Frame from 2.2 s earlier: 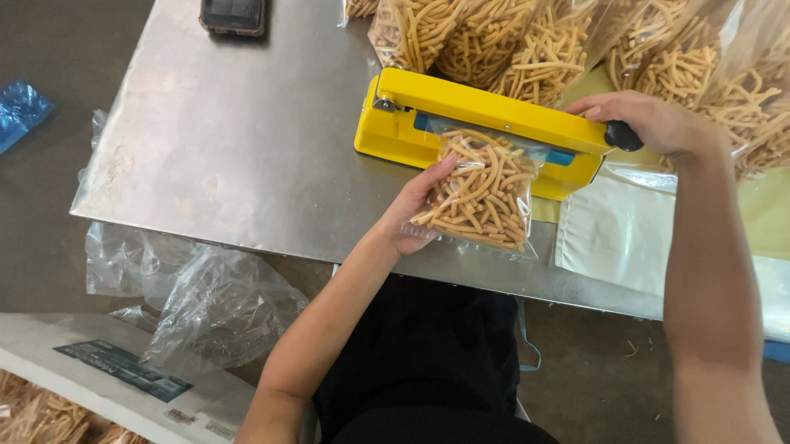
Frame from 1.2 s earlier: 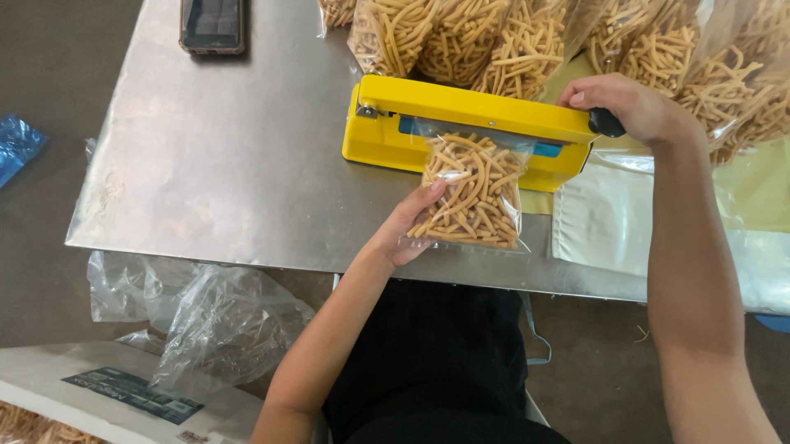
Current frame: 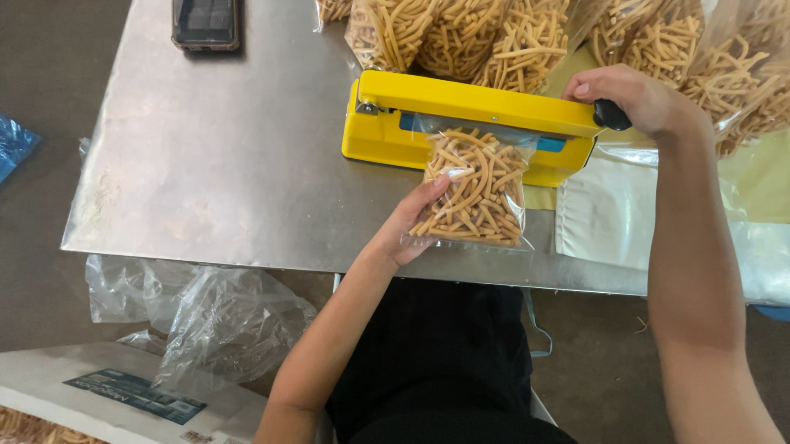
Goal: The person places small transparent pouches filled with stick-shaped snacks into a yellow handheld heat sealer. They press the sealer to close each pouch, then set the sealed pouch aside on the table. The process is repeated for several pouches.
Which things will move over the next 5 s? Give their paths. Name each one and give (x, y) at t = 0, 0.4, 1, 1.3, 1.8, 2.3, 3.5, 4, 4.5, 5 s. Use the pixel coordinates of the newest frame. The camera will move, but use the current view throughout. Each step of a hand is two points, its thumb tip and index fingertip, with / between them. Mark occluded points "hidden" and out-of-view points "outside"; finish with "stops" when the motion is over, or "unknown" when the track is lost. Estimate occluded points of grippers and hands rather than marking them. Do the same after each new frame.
clear pouch of snack sticks: (474, 186) (474, 187) (474, 187) (473, 186) (473, 187) (470, 186) (436, 239) (242, 155) (230, 156) (230, 156)
clear pouch of snack sticks: (525, 47) (525, 47) (525, 47) (525, 47) (525, 47) (525, 47) (531, 16) (517, 94) (496, 207) (493, 234)
left hand: (439, 179)/(469, 179) (437, 178)/(466, 181) (436, 179)/(464, 181) (435, 178)/(462, 181) (435, 176)/(462, 179) (437, 174)/(458, 178) (418, 251)/(410, 204) (270, 183)/(213, 132) (507, 288)/(484, 161) (483, 232)/(484, 199)
right hand: (584, 92)/(572, 108) (581, 87)/(573, 110) (581, 85)/(571, 111) (580, 86)/(571, 111) (579, 85)/(583, 117) (583, 80)/(567, 99) outside unknown

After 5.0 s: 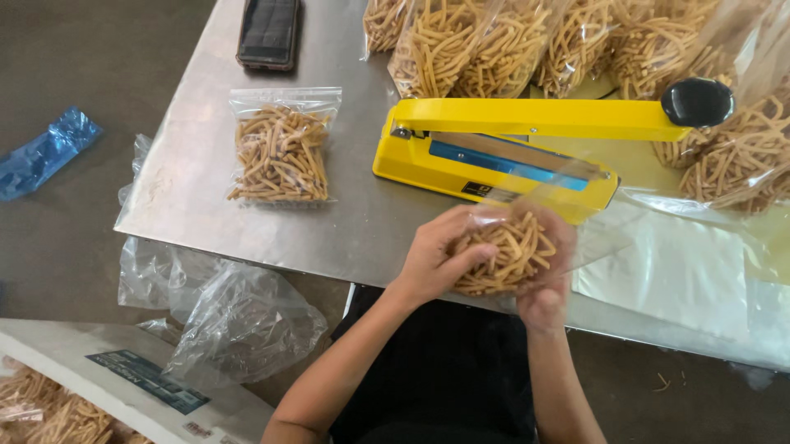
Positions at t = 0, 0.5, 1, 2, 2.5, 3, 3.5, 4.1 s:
clear pouch of snack sticks: (506, 250) (484, 239) (472, 249) (477, 238) (479, 238) (475, 225) stops
left hand: (497, 247)/(500, 215) (448, 221)/(442, 214) (458, 234)/(458, 213) (460, 229)/(469, 217) (453, 216)/(480, 220) (430, 209)/(431, 203) (427, 220)/(428, 200) (452, 208)/(463, 196)
right hand: (549, 291)/(547, 221) (574, 255)/(583, 248) (526, 251)/(529, 231) (508, 238)/(503, 230) (507, 234)/(501, 223) (550, 221)/(556, 219) (542, 233)/(551, 212) (550, 216)/(540, 205)

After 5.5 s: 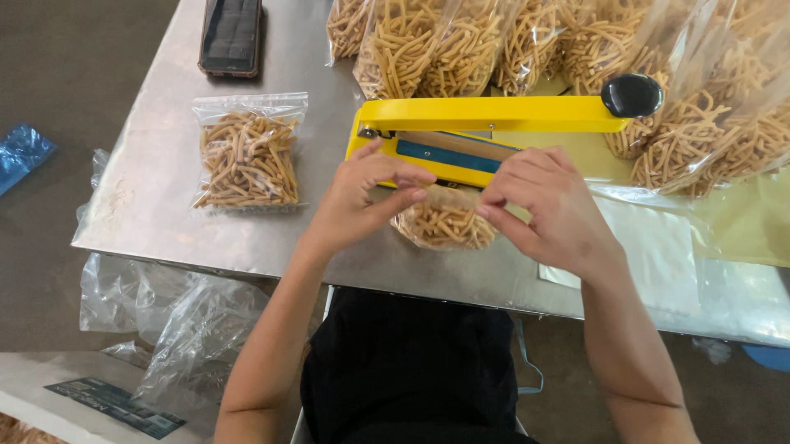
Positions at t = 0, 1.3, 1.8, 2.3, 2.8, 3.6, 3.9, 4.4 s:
clear pouch of snack sticks: (444, 220) (460, 203) (467, 204) stops
left hand: (418, 195)/(422, 181) (420, 183)/(456, 185) (426, 185)/(462, 187) stops
right hand: (479, 213)/(490, 207) (460, 114)/(462, 117) (532, 110)/(521, 111) (531, 116)/(524, 133) (535, 114)/(527, 132) (538, 110)/(530, 131) stops

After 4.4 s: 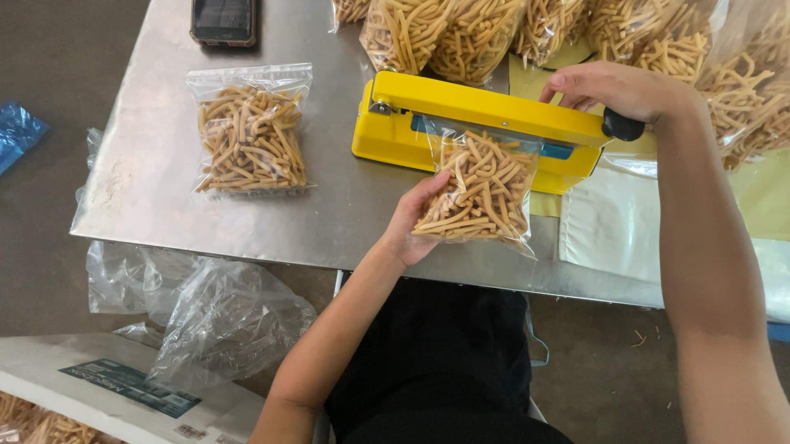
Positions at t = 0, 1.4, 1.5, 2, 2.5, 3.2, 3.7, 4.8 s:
clear pouch of snack sticks: (251, 133) (251, 133) (251, 133) (251, 133) (251, 133) (251, 133) (251, 133) (253, 174)
clear pouch of snack sticks: (479, 189) (479, 189) (479, 188) (481, 189) (480, 191) (485, 259) (453, 294) (267, 179)
left hand: (441, 172)/(472, 176) (441, 173)/(472, 177) (441, 173)/(472, 176) (441, 174)/(472, 178) (459, 194)/(471, 168) (450, 309)/(470, 215) (436, 340)/(446, 255) (248, 191)/(242, 160)
right hand: (557, 84)/(546, 105) (557, 84)/(555, 111) (557, 84)/(557, 111) (556, 86)/(562, 113) (585, 36)/(559, 63) (729, 190)/(676, 161) (502, 250)/(495, 249) (331, 176)/(317, 148)

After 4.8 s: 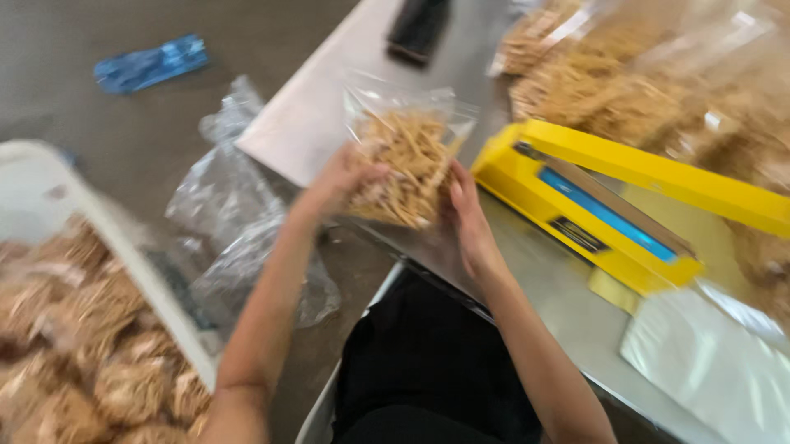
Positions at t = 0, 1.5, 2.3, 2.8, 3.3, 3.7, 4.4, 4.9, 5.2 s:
clear pouch of snack sticks: (562, 89) (566, 90) (614, 265) (567, 273) (577, 275) (570, 272) (574, 277) (584, 283) (578, 269)
left hand: (384, 170)/(385, 144) (631, 36)/(626, 27) (635, 282)/(667, 184) (579, 269)/(585, 238) (564, 242)/(567, 228) (563, 308)/(587, 220) (595, 290)/(605, 249) (608, 294)/(599, 267) (596, 267)/(597, 242)
right hand: (464, 186)/(453, 160) (494, 345)/(485, 316) (599, 307)/(628, 249) (632, 284)/(636, 279) (681, 302)/(688, 297) (569, 311)/(595, 257) (647, 291)/(644, 284) (646, 277)/(632, 279) (661, 285)/(655, 273)

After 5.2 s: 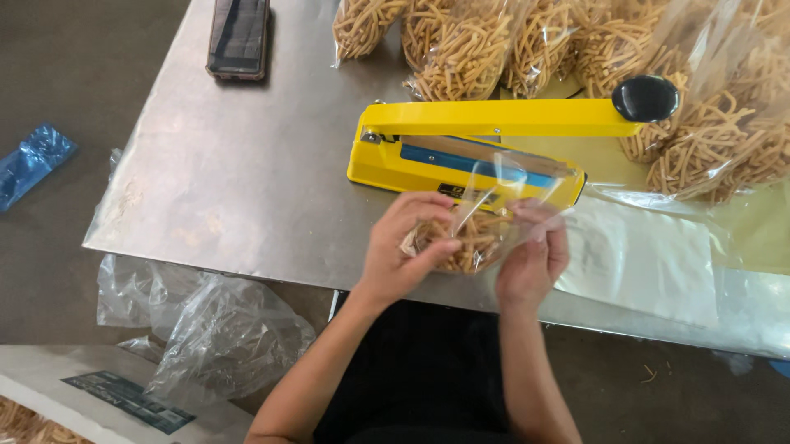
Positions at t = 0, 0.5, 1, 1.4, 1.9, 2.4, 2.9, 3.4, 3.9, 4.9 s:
clear pouch of snack sticks: (465, 236) (466, 232) (462, 238) (451, 235) (454, 243) (459, 243) (453, 228) (451, 226) (448, 248) (472, 217)
left hand: (456, 241)/(447, 219) (419, 216)/(414, 211) (396, 231)/(391, 226) (402, 236)/(397, 225) (419, 230)/(413, 225) (446, 228)/(446, 221) (414, 206)/(425, 179) (422, 210)/(419, 200) (396, 223)/(410, 189) (428, 195)/(471, 199)
right hand: (528, 227)/(521, 217) (546, 235)/(556, 231) (535, 236)/(540, 230) (531, 229)/(536, 220) (529, 232)/(532, 231) (500, 233)/(497, 225) (527, 224)/(540, 192) (521, 216)/(526, 205) (489, 242)/(496, 234) (457, 149)/(452, 131)

